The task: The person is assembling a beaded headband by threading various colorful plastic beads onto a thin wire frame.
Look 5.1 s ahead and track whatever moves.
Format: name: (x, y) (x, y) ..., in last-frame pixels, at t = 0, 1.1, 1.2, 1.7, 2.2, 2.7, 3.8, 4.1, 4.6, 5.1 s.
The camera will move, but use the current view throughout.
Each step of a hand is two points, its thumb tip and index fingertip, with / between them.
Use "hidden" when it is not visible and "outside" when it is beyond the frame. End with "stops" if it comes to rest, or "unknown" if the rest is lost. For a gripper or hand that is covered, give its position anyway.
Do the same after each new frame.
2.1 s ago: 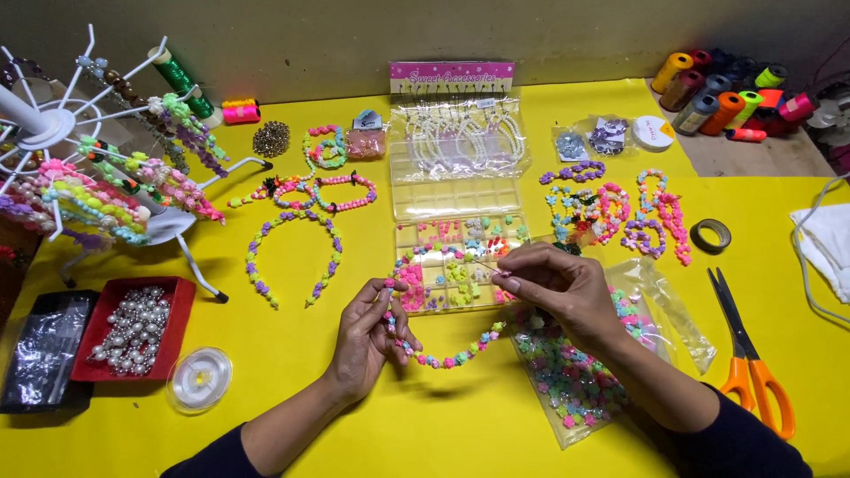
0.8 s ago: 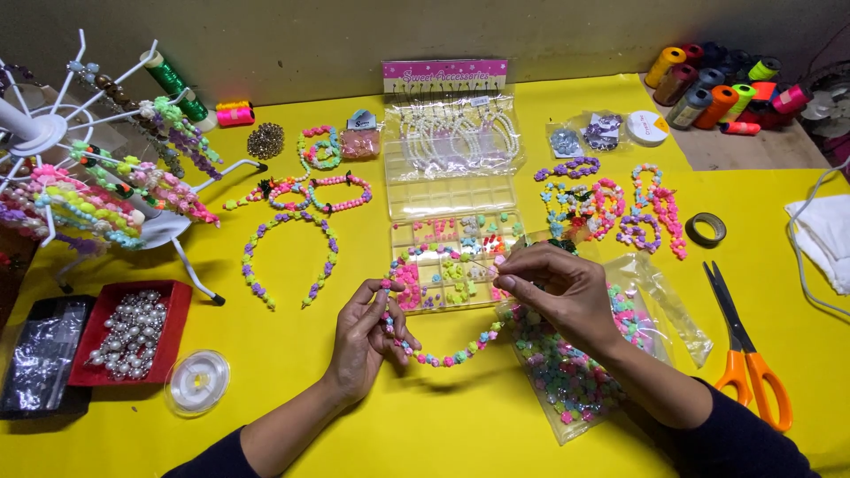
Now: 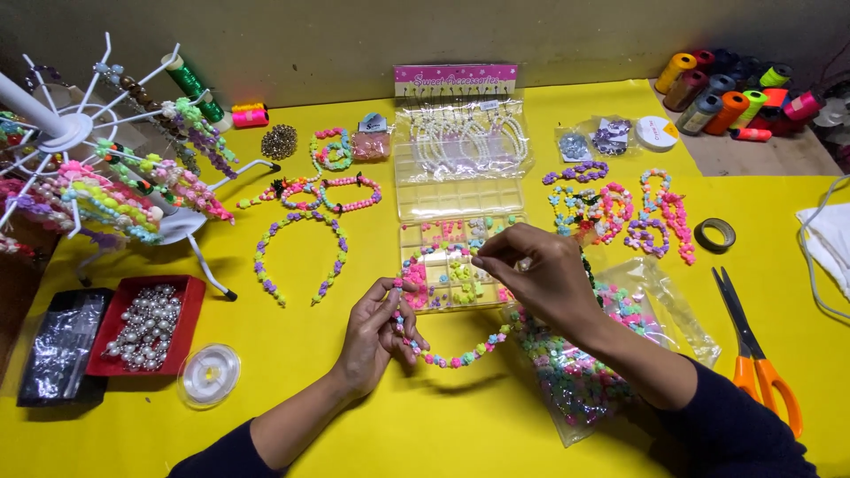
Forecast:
multicolored beaded wire headband: (409, 343) (407, 342) (407, 342) (412, 339) (410, 340) (393, 329) (391, 328) (392, 330) (391, 330) (396, 334)
left hand: (399, 293)/(414, 291) (396, 291)/(413, 287) (396, 291)/(414, 287) (403, 291)/(418, 286) (403, 292)/(418, 292) (384, 283)/(405, 276) (385, 286)/(404, 278) stops
right hand: (480, 266)/(482, 259) (489, 265)/(483, 265) (488, 271)/(480, 266) (495, 266)/(478, 256) (483, 261)/(468, 252) (526, 228)/(516, 225) (457, 272)/(455, 268) (457, 277)/(453, 271) (448, 271)/(455, 277) (486, 251)/(478, 240)

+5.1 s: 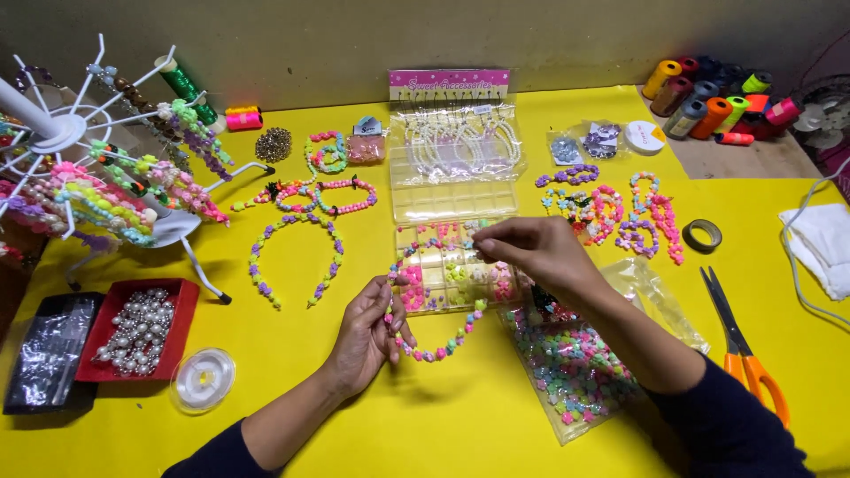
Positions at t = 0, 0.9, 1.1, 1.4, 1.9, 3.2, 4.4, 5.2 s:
multicolored beaded wire headband: (394, 335) (398, 331) (398, 331) (398, 332) (402, 333) (399, 333) (366, 295) (365, 294)
small blue bead: (471, 243) (491, 259) (492, 258) (492, 258) (492, 252) hidden hidden hidden
left hand: (388, 288)/(406, 282) (392, 289)/(407, 284) (392, 290)/(408, 284) (393, 290)/(408, 285) (395, 292)/(409, 290) (399, 292)/(416, 286) (363, 275)/(383, 262) (361, 272)/(382, 261)
right hand: (483, 251)/(475, 240) (499, 268)/(494, 253) (500, 265)/(496, 253) (499, 266)/(495, 254) (499, 262)/(496, 256) (516, 251)/(508, 232) (457, 278)/(446, 280) (415, 291)/(413, 270)

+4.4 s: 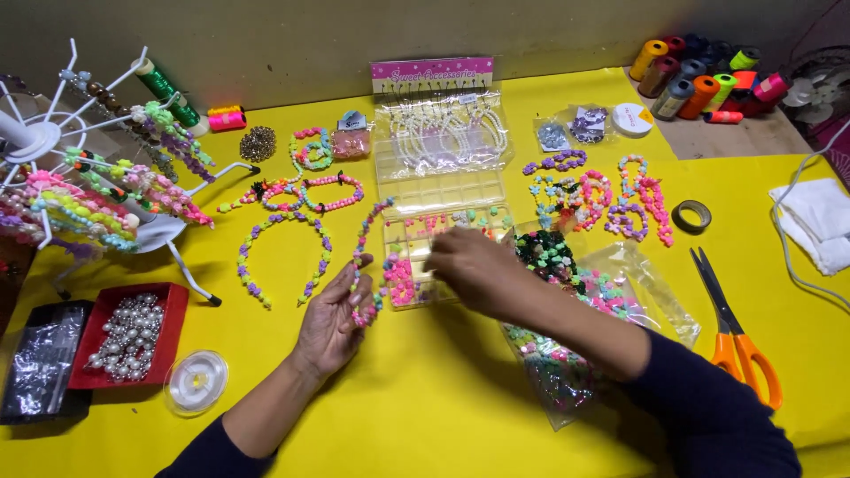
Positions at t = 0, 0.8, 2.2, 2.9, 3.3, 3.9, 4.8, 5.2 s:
multicolored beaded wire headband: (355, 292) (353, 291) (380, 324) (381, 324) (381, 325) (382, 325) stops
left hand: (350, 272)/(370, 258) (348, 269)/(369, 257) (376, 282)/(395, 278) (375, 281)/(395, 278) (375, 282)/(395, 278) (376, 283)/(395, 280) (380, 284)/(398, 282) (383, 286)/(400, 284)
right hand: (444, 271)/(434, 274) (406, 286)/(402, 266) (493, 252)/(482, 241) (486, 264)/(478, 246) (486, 260)/(479, 245) (484, 264)/(479, 250) stops

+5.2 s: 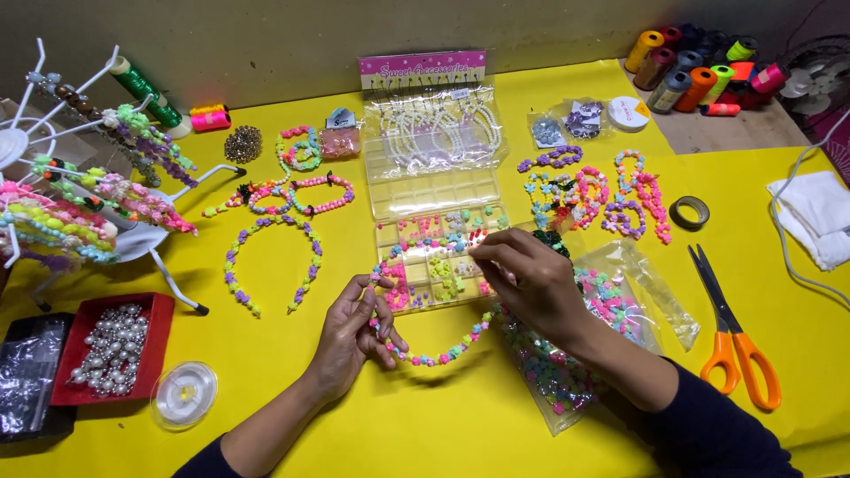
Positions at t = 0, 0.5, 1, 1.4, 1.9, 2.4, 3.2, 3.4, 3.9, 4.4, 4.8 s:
small clear box of black and green beads: (547, 244) (547, 244) (547, 244) (547, 244) (547, 244) (547, 244) (547, 244) (547, 244) (547, 244) (543, 256) (540, 263)
left hand: (375, 292)/(392, 289) (385, 296)/(404, 294) (392, 299)/(405, 294) (385, 294)/(400, 290) (377, 289)/(392, 283) (379, 290)/(393, 284) (385, 296)/(399, 293) (385, 297)/(399, 294) (386, 298)/(400, 294) (391, 302)/(406, 297) (396, 305)/(409, 300)
right hand: (477, 267)/(471, 256) (476, 266)/(473, 256) (481, 267)/(470, 254) (539, 232)/(530, 219) (581, 260)/(565, 273) (571, 265)/(593, 282) (495, 253)/(487, 242) (494, 253)/(486, 245) (487, 261)/(481, 252) stops

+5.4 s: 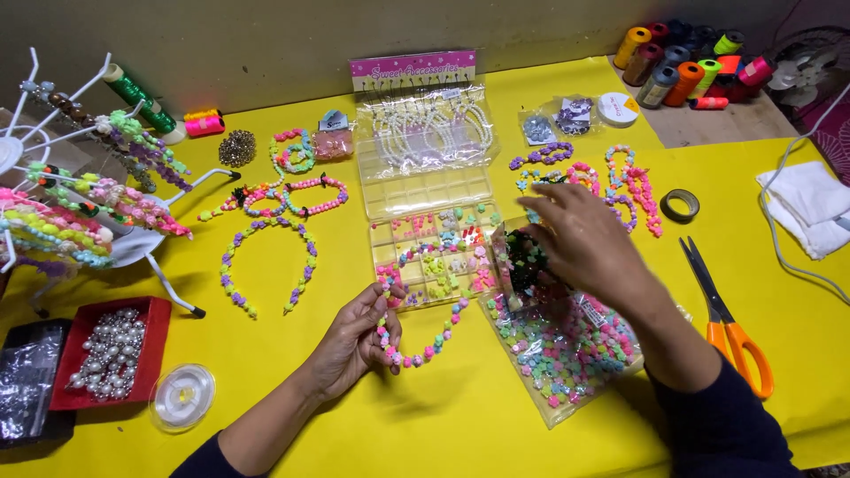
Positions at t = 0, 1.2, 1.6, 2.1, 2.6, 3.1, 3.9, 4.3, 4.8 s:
small clear box of black and green beads: (525, 262) (590, 272) stops
right hand: (530, 235)/(520, 198) (515, 270)/(520, 286) (509, 265)/(511, 271) (481, 250)/(479, 242) (475, 258)/(471, 249) (481, 256)/(485, 254) (477, 252)/(471, 245) stops

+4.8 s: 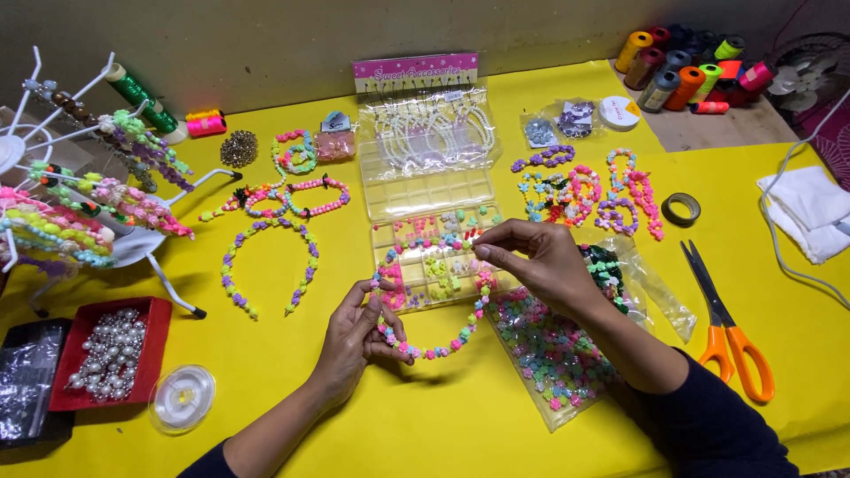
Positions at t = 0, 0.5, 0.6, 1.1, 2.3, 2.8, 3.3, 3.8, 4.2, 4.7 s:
multicolored beaded wire headband: (385, 329) (388, 331) (388, 331) (393, 337) (442, 351) (445, 359) (445, 363) (447, 372) (448, 379) (448, 381)
left hand: (380, 298)/(397, 291) (382, 300)/(398, 293) (384, 301)/(399, 294) (388, 310)/(396, 304) (423, 325)/(430, 293) (420, 329)/(432, 294) (419, 325)/(428, 307) (420, 325)/(432, 301) (424, 326)/(433, 303) (420, 322)/(427, 317)
right hand: (480, 255)/(474, 246) (479, 252)/(476, 247) (479, 251)/(477, 246) (485, 244)/(485, 240) (454, 311)/(451, 302) (455, 308)/(452, 301) (449, 306)/(444, 302) stops

